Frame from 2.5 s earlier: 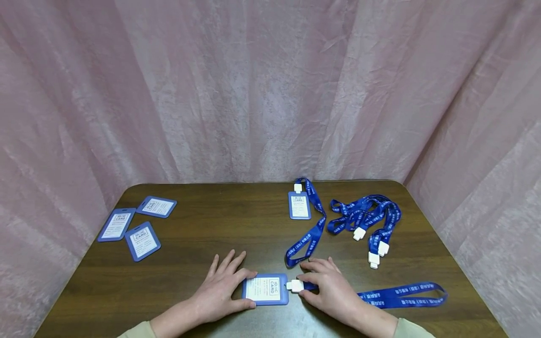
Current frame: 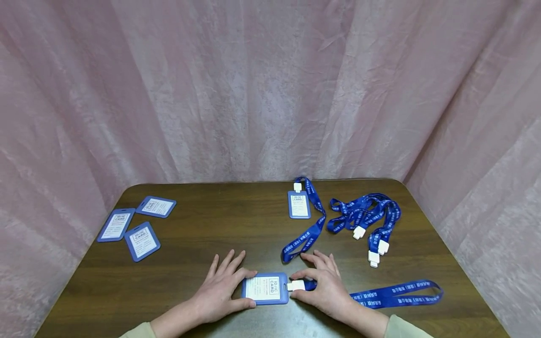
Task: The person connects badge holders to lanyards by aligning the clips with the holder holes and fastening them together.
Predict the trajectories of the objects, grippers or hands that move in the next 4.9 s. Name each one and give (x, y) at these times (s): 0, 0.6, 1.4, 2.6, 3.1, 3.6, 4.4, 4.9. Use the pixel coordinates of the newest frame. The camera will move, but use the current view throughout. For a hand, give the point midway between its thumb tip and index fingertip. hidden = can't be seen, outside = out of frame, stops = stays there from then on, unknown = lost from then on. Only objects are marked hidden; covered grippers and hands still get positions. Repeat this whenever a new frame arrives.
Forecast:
right hand: (288, 286) (300, 285) (297, 286) (297, 285) (297, 286) (287, 295) (295, 285) (299, 279)

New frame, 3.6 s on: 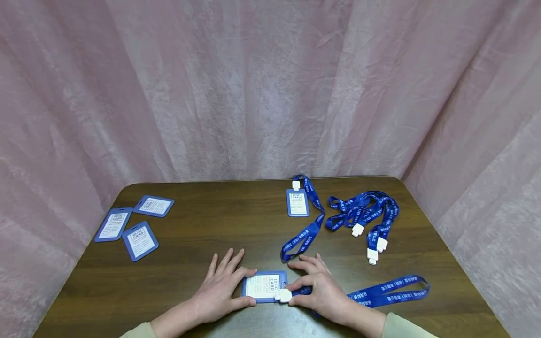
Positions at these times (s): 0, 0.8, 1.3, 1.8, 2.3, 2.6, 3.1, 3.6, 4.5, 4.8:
blue badge holder with white card: (265, 286) (265, 286) (265, 286) (266, 286) (266, 286) hidden hidden hidden (263, 286) (254, 287)
right hand: (286, 293) (294, 283) (298, 278) (294, 279) (299, 277) (296, 282) (294, 285) (293, 284) (290, 285) (294, 288)

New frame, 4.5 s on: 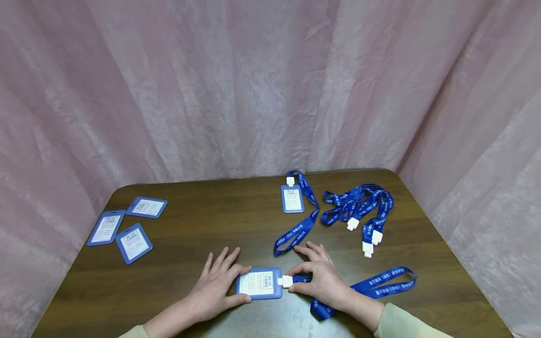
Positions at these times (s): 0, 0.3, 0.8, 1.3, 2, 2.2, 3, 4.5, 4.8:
blue badge holder with white card: (259, 284) (250, 286) (217, 280) (189, 260) (191, 258) (196, 254) (231, 225) (263, 206) (263, 205)
blue lanyard with white clip: (357, 288) (359, 288) (293, 286) (267, 263) (261, 258) (258, 258) (255, 246) (282, 221) (282, 221)
left hand: (249, 282) (241, 284) (209, 280) (182, 269) (189, 283) (196, 279) (234, 242) (267, 220) (267, 220)
right hand: (286, 282) (290, 285) (294, 288) (296, 289) (297, 307) (290, 308) (267, 285) (286, 265) unknown

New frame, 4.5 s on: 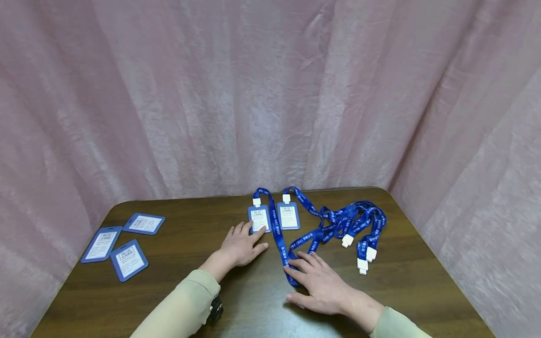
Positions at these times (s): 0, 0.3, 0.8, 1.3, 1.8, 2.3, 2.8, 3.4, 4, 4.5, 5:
blue lanyard with white clip: (369, 230) (369, 230) (369, 230) (369, 230) (369, 230) (369, 230) (372, 229) (375, 228) (379, 226) (408, 234) (397, 276)

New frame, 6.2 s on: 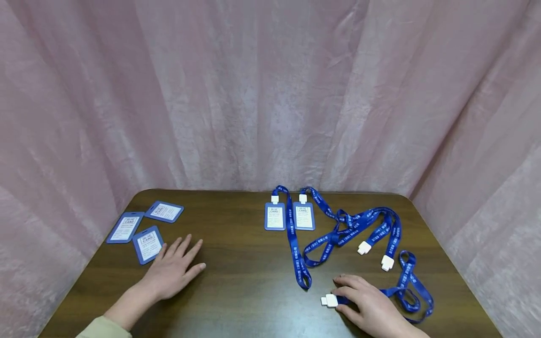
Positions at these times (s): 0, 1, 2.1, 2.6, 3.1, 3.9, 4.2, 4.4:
blue badge holder with white card: (149, 244) (160, 245) (219, 261) (221, 266) (235, 287) (243, 296) (251, 301) (257, 301)
left hand: (204, 252) (179, 256) (223, 278) (221, 266) (234, 286) (233, 292) (242, 296) (248, 297)
right hand: (329, 299) (328, 299) (327, 299) (327, 298) (326, 297) (323, 300) (320, 301) (317, 303)

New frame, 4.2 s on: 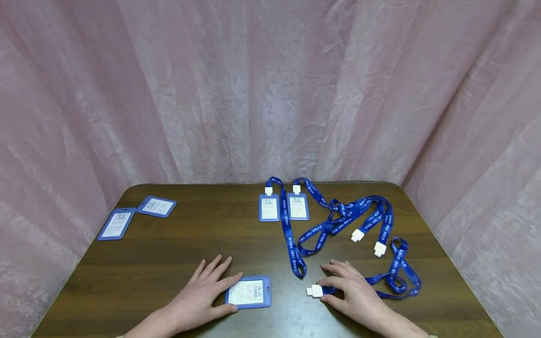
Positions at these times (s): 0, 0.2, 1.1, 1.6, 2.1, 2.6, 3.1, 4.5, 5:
blue lanyard with white clip: (396, 271) (394, 272) (389, 274) (385, 275) (384, 275) (384, 275) (382, 275) (369, 282) (313, 291)
blue badge holder with white card: (248, 293) (254, 293) (262, 293) (271, 293) (273, 293) (274, 293) (273, 294) (254, 294) (214, 285)
left hand: (238, 288) (244, 289) (250, 290) (258, 291) (260, 291) (260, 291) (260, 290) (244, 292) (205, 286)
right hand: (315, 290) (312, 291) (306, 291) (303, 291) (303, 292) (304, 292) (303, 291) (310, 296) (313, 295)

